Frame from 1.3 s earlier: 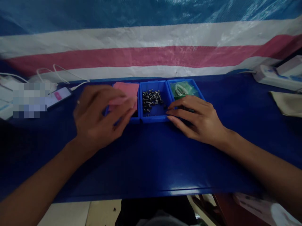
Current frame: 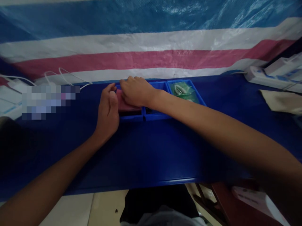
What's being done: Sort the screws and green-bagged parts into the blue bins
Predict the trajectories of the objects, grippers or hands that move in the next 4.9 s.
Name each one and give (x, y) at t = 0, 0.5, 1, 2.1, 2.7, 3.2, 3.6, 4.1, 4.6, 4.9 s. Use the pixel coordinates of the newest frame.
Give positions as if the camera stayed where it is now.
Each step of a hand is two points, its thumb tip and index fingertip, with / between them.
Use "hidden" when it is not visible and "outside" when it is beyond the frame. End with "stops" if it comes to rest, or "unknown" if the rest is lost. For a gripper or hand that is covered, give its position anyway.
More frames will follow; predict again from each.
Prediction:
stack of pink plastic bags: (127, 105) (124, 104) (119, 96) (165, 153) (170, 143) (170, 143) (152, 145) (140, 147) (142, 148) (144, 145)
left hand: (114, 94)/(117, 85) (112, 92)/(114, 84) (112, 92)/(114, 86) (146, 120)/(152, 112) (148, 118)/(151, 111) (143, 131)/(143, 136) (139, 144)/(138, 142) (134, 152)/(126, 137) (135, 148)/(127, 129) (135, 142)/(128, 126)
right hand: (123, 89)/(122, 88) (113, 94)/(122, 99) (113, 92)/(118, 96) (150, 131)/(155, 124) (174, 114)/(167, 110) (183, 142)/(179, 130) (155, 172)/(163, 154) (149, 171)/(151, 155) (146, 180)/(138, 139) (149, 168)/(136, 139)

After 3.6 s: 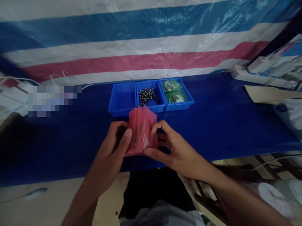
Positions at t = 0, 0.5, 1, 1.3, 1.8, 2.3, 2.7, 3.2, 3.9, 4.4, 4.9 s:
stack of pink plastic bags: (142, 131) (132, 133) (135, 135) (137, 134) (149, 131) (149, 130) (150, 129) (152, 126) (150, 127) (150, 128) (153, 127)
left hand: (130, 128)/(131, 130) (126, 135)/(120, 125) (128, 133)/(122, 120) (129, 130)/(123, 118) (155, 150)/(150, 125) (166, 145)/(161, 125) (172, 140)/(169, 124) (164, 139)/(164, 125) (137, 146)/(134, 127) (152, 144)/(155, 136) (151, 143)/(152, 135)
right hand: (144, 151)/(151, 138) (140, 152)/(142, 140) (138, 162)/(131, 128) (142, 153)/(130, 128) (170, 146)/(161, 126) (180, 142)/(171, 131) (184, 138)/(176, 128) (178, 138)/(170, 127) (156, 140)/(147, 130) (163, 139)/(154, 129) (166, 140)/(157, 130)

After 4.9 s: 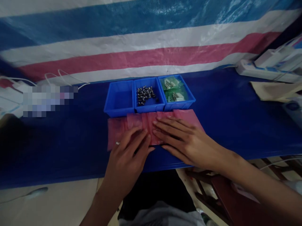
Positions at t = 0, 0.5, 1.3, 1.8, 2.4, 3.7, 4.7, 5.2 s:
handful of dark metal screws: (146, 94) (146, 94) (146, 94) (146, 94) (146, 94) (146, 94) (143, 97) (141, 99)
left hand: (149, 146)/(150, 137) (139, 146)/(139, 130) (124, 128)/(115, 120) (122, 149)/(109, 120) (126, 151)/(133, 135) (137, 121)/(139, 109) (137, 107)/(141, 106) (136, 106)/(141, 105)
right hand: (165, 143)/(156, 132) (177, 146)/(167, 128) (139, 146)/(129, 135) (134, 147)/(124, 139) (184, 140)/(173, 129) unknown

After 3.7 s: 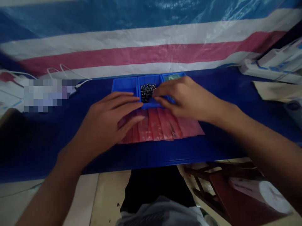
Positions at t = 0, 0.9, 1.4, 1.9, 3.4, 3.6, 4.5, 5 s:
handful of dark metal screws: (148, 92) (146, 93) (145, 94) (145, 93) hidden (154, 115) stops
left hand: (143, 117)/(145, 105) (143, 103)/(145, 102) stops

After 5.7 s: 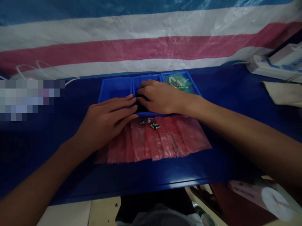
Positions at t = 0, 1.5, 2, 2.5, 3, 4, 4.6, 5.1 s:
left hand: (136, 115)/(141, 112) (137, 115)/(141, 111) (138, 114)/(143, 111) (137, 114)/(142, 112) (136, 113)/(138, 114) (137, 113)/(138, 112) stops
right hand: (139, 98)/(141, 101) (146, 94)/(146, 96) (148, 91)/(147, 92) (137, 96)/(145, 101) (125, 102)/(140, 110) (128, 97)/(134, 99) (117, 118)/(133, 122) unknown

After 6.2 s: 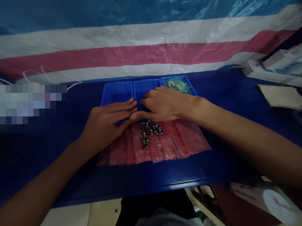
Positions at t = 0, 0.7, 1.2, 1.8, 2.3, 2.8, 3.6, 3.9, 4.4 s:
handful of dark metal screws: hidden (144, 108) (144, 108) (150, 133) stops
right hand: (129, 116)/(148, 112) (129, 115)/(147, 115) (126, 116)/(135, 119) (124, 117)/(133, 118) (145, 108)/(144, 114) (138, 112)/(141, 117) (138, 113)/(140, 117) (136, 115)/(138, 120) (144, 114)/(152, 123)

